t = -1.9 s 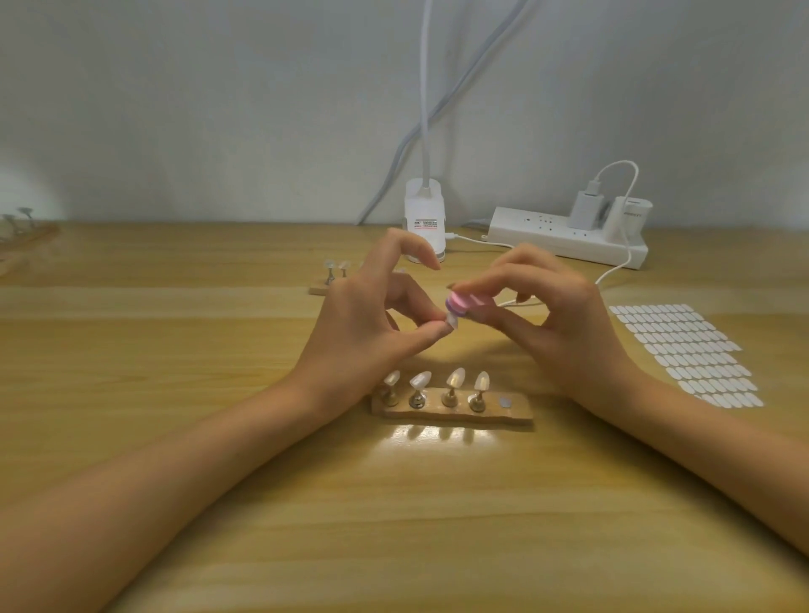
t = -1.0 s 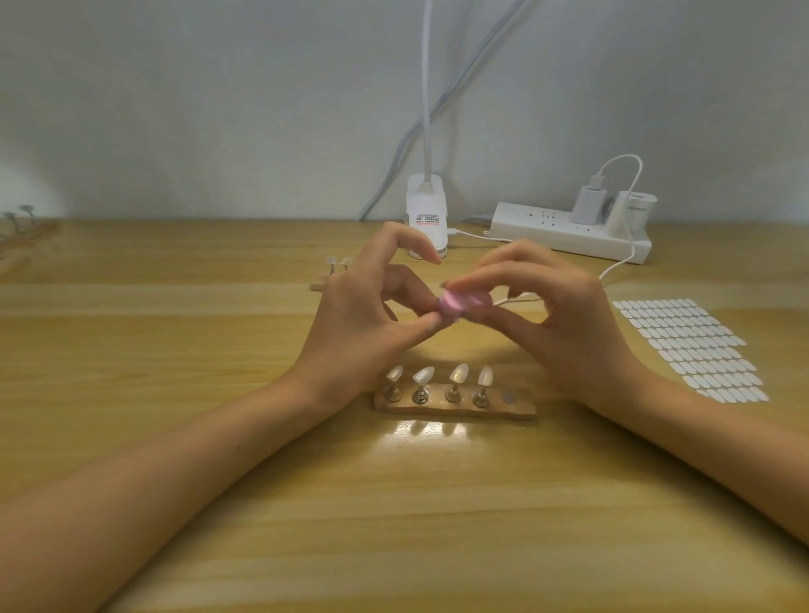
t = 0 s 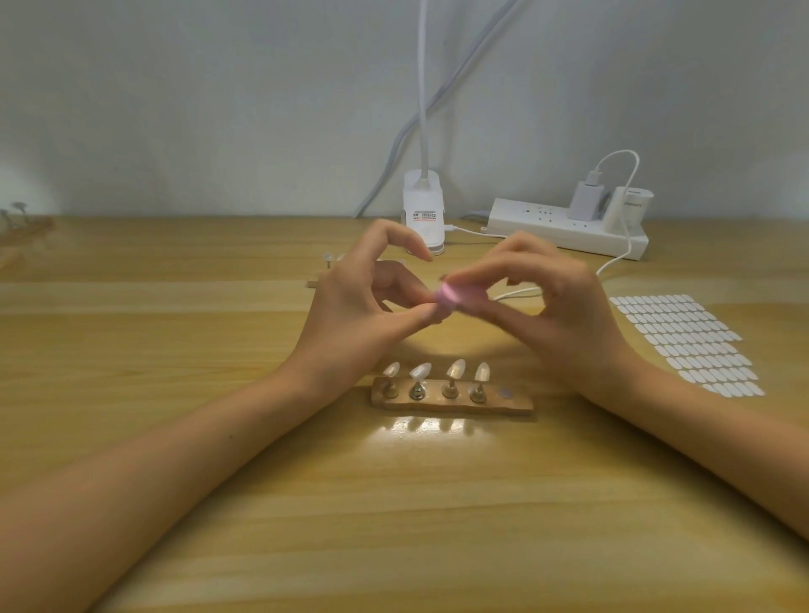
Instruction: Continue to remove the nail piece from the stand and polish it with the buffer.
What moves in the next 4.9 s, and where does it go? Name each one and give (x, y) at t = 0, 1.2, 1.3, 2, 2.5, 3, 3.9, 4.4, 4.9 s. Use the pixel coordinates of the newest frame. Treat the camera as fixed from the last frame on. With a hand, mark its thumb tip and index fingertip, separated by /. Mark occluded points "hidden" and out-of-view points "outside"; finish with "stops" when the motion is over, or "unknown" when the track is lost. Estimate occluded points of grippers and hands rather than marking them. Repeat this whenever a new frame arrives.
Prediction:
pink nail buffer: (459, 296) (467, 294) (468, 286) (485, 285) (489, 280) (496, 281) (470, 323) (491, 294) (479, 316)
false nail on metal holder: hidden (446, 308) (447, 308) (462, 304) (468, 304) (468, 309) (468, 317) (469, 321) hidden
left hand: (456, 307)/(427, 261) (458, 304)/(438, 256) (454, 295)/(439, 246) (460, 298)/(443, 241) (463, 316)/(429, 255) (463, 317)/(436, 252) (466, 317)/(436, 262) stops
right hand: (459, 304)/(450, 280) (465, 301)/(453, 273) (466, 292)/(456, 263) (487, 296)/(474, 264) (485, 296)/(469, 265) (490, 288)/(481, 257) (470, 327)/(458, 298) (487, 301)/(478, 273) (472, 325)/(463, 294)

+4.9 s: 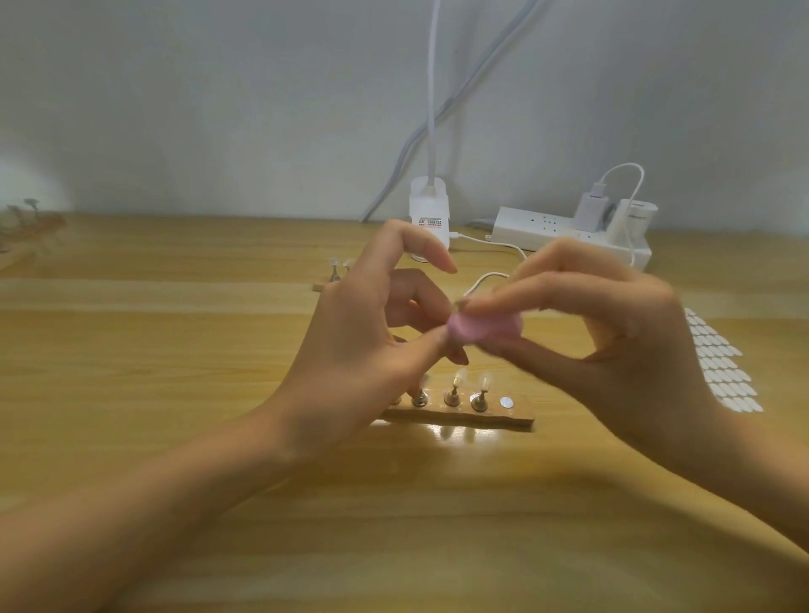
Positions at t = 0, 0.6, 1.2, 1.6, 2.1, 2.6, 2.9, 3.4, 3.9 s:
pink nail buffer: (483, 326) (479, 340) (503, 298) (479, 342) (504, 299) (509, 305) (505, 308) (509, 306) (490, 339)
false nail on metal holder: hidden hidden (478, 320) (482, 326) (486, 333) (483, 333) (484, 333) (488, 333) hidden
left hand: (474, 330)/(447, 271) (473, 332)/(454, 277) (487, 333)/(457, 276) (483, 333)/(456, 282) (488, 335)/(458, 274) (482, 341)/(466, 223) (495, 332)/(477, 191) (487, 329)/(457, 207) (478, 324)/(454, 231)
right hand: (476, 335)/(468, 304) (481, 339)/(474, 304) (494, 311)/(491, 274) (481, 341)/(470, 304) (497, 310)/(491, 272) (497, 313)/(493, 281) (503, 316)/(492, 280) (504, 312)/(495, 285) (488, 343)/(480, 309)

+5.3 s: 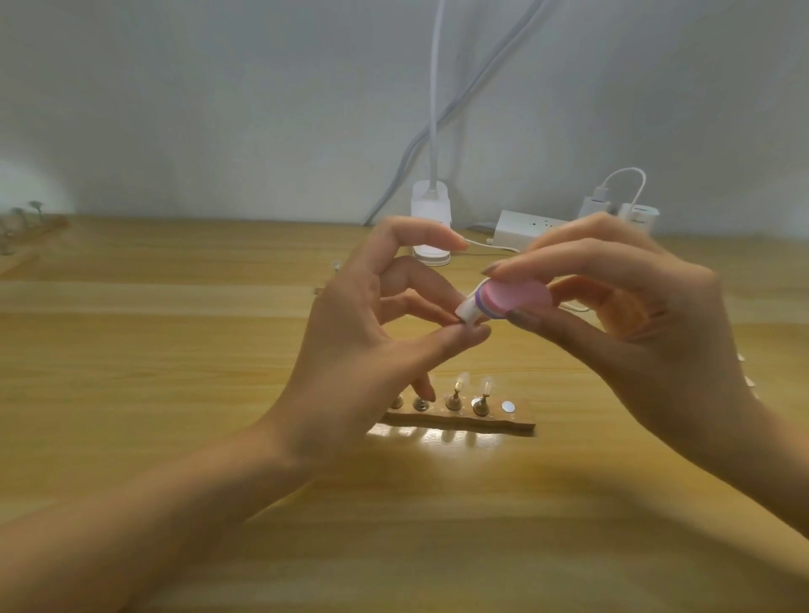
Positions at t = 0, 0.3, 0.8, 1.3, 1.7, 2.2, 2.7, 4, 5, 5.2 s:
pink nail buffer: (512, 297) (513, 295) (503, 319) (481, 362) (512, 303) (510, 303) (506, 307) (508, 307) (504, 332) (495, 350)
false nail on metal holder: (469, 310) (476, 310) (480, 316) (484, 323) (487, 328) (486, 330) (489, 335) (496, 333) hidden hidden
left hand: (494, 331)/(465, 244) (491, 320)/(461, 237) (488, 329)/(458, 238) (493, 336)/(463, 250) (487, 339)/(455, 260) (489, 336)/(459, 265) (486, 341)/(464, 268) (486, 335)/(461, 273) (504, 349)/(480, 298) (503, 357)/(484, 305)
right hand: (510, 308)/(500, 264) (512, 303)/(500, 270) (502, 327)/(499, 285) (483, 358)/(475, 323) (506, 319)/(501, 279) (505, 321)/(495, 283) (500, 324)/(490, 286) (506, 314)/(500, 274) (501, 343)/(490, 302) (499, 352)/(484, 312)

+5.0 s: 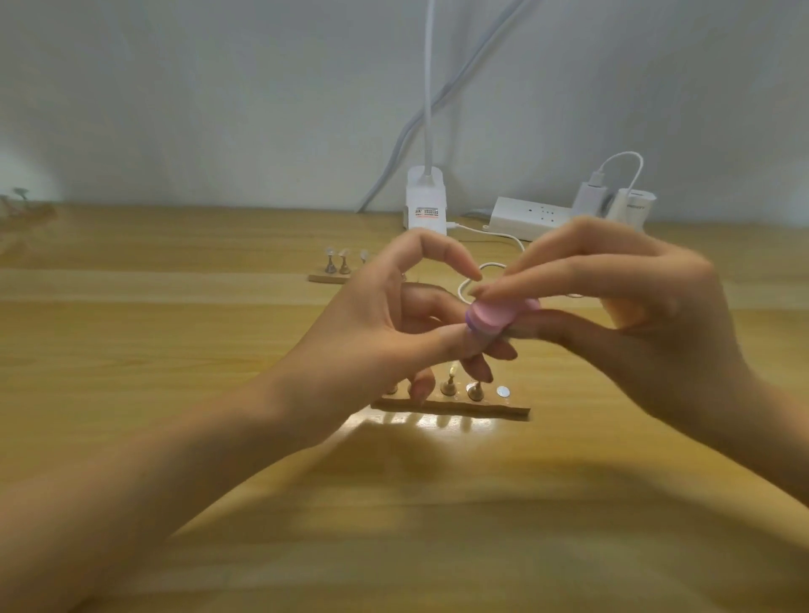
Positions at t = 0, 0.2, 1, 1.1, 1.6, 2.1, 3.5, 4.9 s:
pink nail buffer: (498, 315) (489, 333) (479, 358) (512, 298) (488, 346) (490, 358) (515, 283) (517, 273)
false nail on metal holder: hidden hidden hidden (505, 334) hidden hidden (482, 312) (494, 296)
left hand: (499, 333)/(474, 281) (497, 340)/(478, 288) (498, 344)/(483, 291) (504, 327)/(485, 277) (503, 347)/(494, 287) (500, 333)/(493, 276) (470, 326)/(462, 252) (487, 300)/(441, 237)
right hand: (495, 326)/(484, 285) (493, 335)/(478, 294) (483, 358)/(467, 319) (506, 309)/(505, 261) (500, 339)/(485, 299) (503, 345)/(486, 306) (513, 288)/(496, 259) (510, 282)/(503, 242)

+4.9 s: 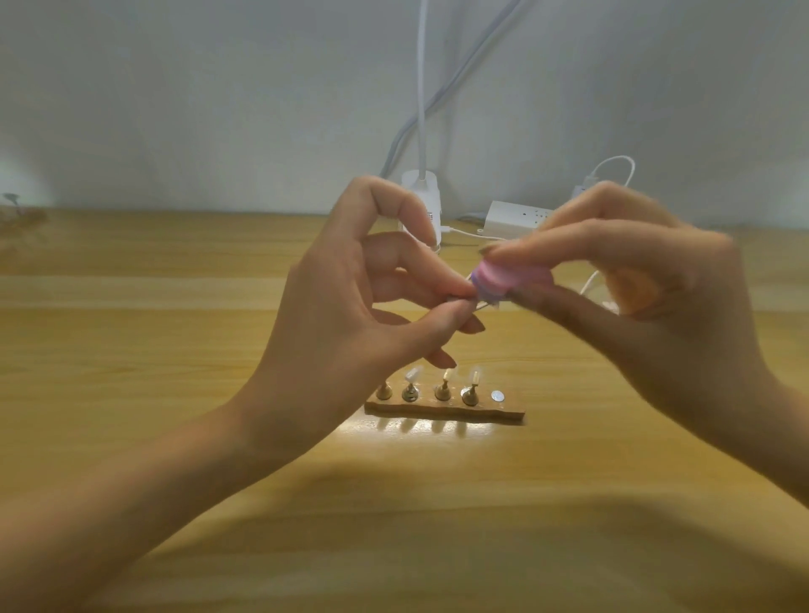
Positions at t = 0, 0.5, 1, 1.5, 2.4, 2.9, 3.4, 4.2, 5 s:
pink nail buffer: (509, 278) (516, 264) (513, 268) (508, 281) (496, 298) (498, 303) (475, 344) (497, 308) (508, 288)
false nail on metal holder: (487, 301) (492, 299) (495, 301) (490, 309) (495, 328) (499, 334) hidden hidden (486, 315)
left hand: (479, 305)/(433, 242) (479, 307)/(436, 244) (486, 314)/(436, 253) (489, 320)/(456, 230) (502, 337)/(470, 255) (498, 341)/(478, 254) (494, 343)/(472, 272) (497, 322)/(451, 242) (497, 315)/(454, 242)
right hand: (502, 287)/(495, 247) (505, 279)/(503, 233) (506, 280)/(500, 233) (503, 289)/(497, 238) (496, 308)/(480, 266) (494, 310)/(483, 263) (482, 340)/(464, 301) (493, 309)/(481, 270) (498, 303)/(493, 253)

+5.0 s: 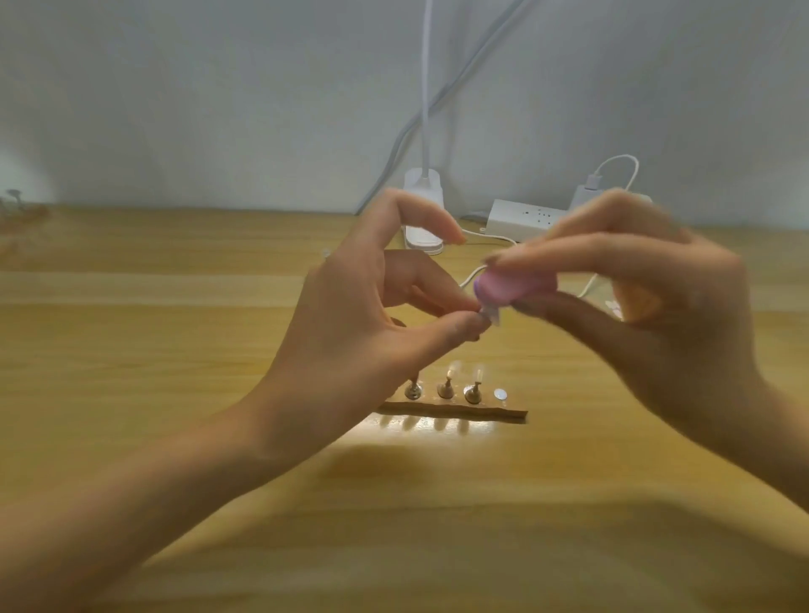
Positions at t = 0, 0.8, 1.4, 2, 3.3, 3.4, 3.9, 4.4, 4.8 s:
pink nail buffer: (513, 286) (490, 329) (510, 295) (508, 297) (474, 366) (515, 292) (484, 346) (459, 382) (536, 242)
false nail on metal holder: (490, 313) (490, 319) (489, 324) (489, 325) (485, 327) stops
left hand: (502, 313)/(459, 240) (502, 326)/(464, 254) (502, 320)/(462, 250) (506, 324)/(462, 249) (491, 343)/(473, 273) (504, 336)/(473, 261) (494, 340)/(455, 278) (501, 350)/(460, 289) (504, 342)/(469, 257)
right hand: (503, 301)/(499, 251) (491, 330)/(481, 285) (500, 308)/(494, 262) (499, 307)/(494, 262) (479, 363)/(463, 325) (500, 311)/(500, 266) (483, 343)/(474, 297) (473, 376)/(457, 338) (539, 238)/(516, 219)

